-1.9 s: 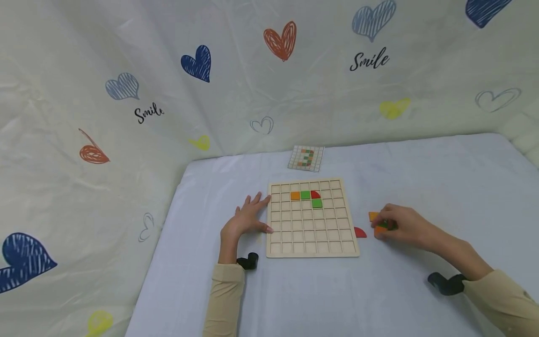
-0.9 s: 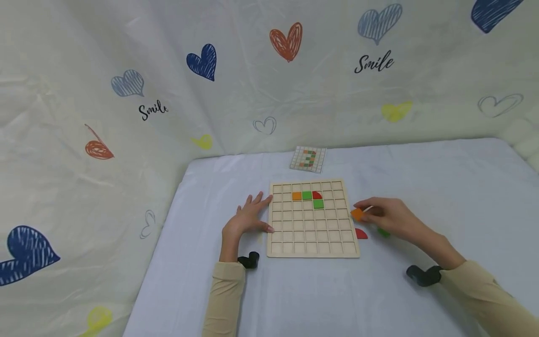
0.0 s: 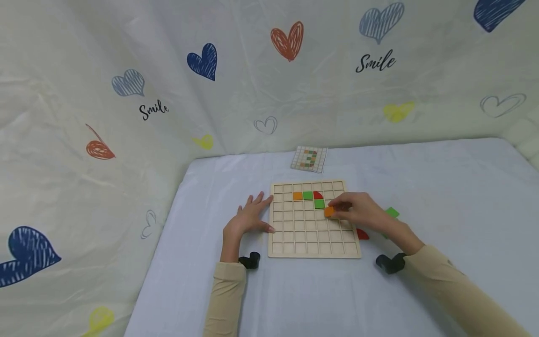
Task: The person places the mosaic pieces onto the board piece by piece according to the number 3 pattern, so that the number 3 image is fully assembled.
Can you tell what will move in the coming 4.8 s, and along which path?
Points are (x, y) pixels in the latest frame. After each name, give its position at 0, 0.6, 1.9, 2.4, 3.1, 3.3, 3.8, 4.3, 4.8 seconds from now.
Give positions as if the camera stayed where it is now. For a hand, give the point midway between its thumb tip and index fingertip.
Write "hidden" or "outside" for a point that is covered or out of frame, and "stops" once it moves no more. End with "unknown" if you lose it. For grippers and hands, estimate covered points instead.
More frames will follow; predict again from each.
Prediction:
green square tile: (386, 233) (386, 233) (386, 233) (386, 233) (386, 233) (386, 230) (382, 231) (370, 225) (356, 219)
right hand: (338, 213) (330, 214) (352, 215) (368, 224) (388, 230) (391, 234) (388, 233) (377, 225) (366, 218)

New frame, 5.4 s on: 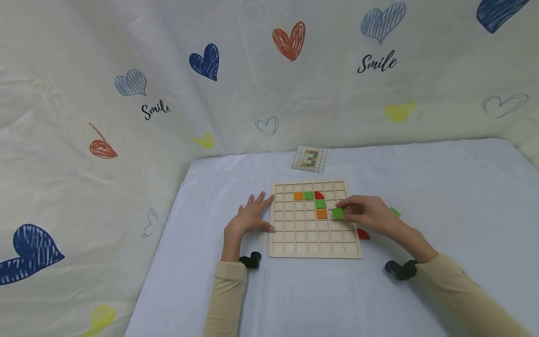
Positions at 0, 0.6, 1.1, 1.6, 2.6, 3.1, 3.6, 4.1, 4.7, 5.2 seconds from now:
green square tile: (338, 214) (325, 211) (316, 213) (310, 214) stops
right hand: (348, 214) (335, 213) (324, 213) (319, 215) (326, 214) (346, 215) (366, 222) (380, 221) (383, 220) (396, 214)

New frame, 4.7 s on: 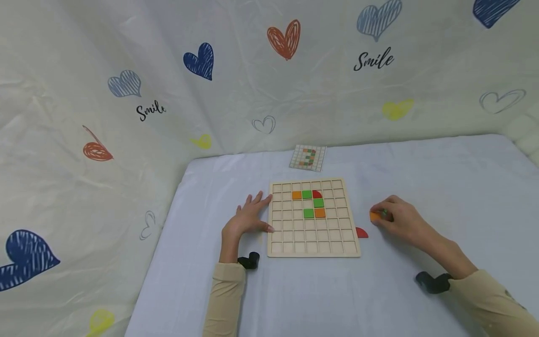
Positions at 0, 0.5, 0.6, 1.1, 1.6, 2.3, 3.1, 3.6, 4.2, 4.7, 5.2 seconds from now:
green square tile: (390, 211) (390, 211) (390, 210) (390, 211) (379, 211) (357, 211) (330, 222) (321, 223) stops
right hand: (381, 219) (393, 212) (396, 212) (396, 210) (389, 209) (368, 212) (339, 223) (331, 224) (329, 224) (334, 222) (353, 220)

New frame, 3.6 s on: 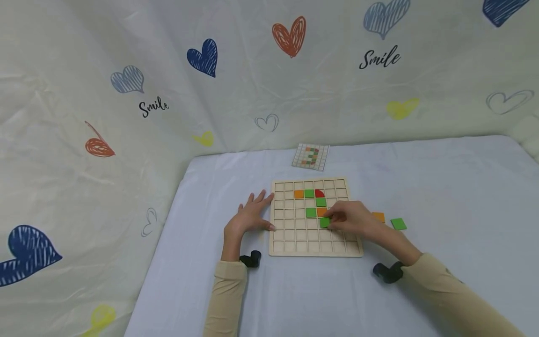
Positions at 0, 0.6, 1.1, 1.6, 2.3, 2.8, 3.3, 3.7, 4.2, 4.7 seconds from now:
red quarter-circle tile: (365, 234) (365, 234) (365, 234) (365, 234) (365, 234) (363, 230) (365, 230) (359, 229) (348, 226) (335, 229)
right hand: (334, 224) (332, 223) (337, 222) (356, 220) (372, 228) (371, 233) (373, 232) (366, 229) (357, 229) (343, 231)

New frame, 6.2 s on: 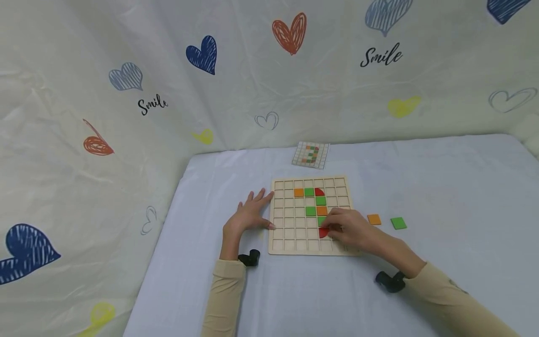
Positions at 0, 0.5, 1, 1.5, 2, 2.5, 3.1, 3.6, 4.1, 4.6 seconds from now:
green square tile: (398, 223) (398, 223) (398, 223) (398, 223) (398, 221) (394, 223) (384, 224) (367, 224) (351, 223) (330, 226)
right hand: (334, 232) (359, 223) (378, 221) (399, 225) (402, 225) (403, 224) (397, 226) (380, 225) (362, 226) (340, 229)

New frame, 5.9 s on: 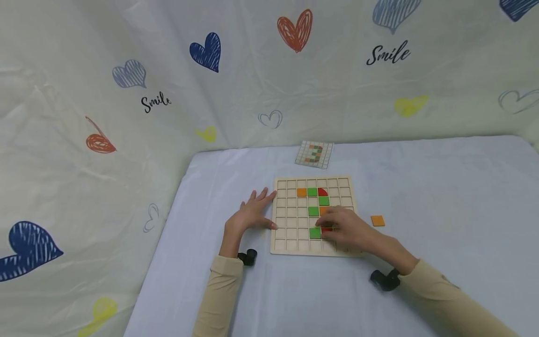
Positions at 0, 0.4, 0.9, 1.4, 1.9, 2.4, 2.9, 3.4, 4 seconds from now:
orange square tile: (378, 221) (378, 221) (378, 221) (378, 221) (377, 220) (373, 223) (367, 221) (356, 222) (339, 223)
right hand: (328, 232) (353, 225) (374, 221) (381, 221) (382, 222) (382, 220) (378, 222) (368, 223) (350, 225)

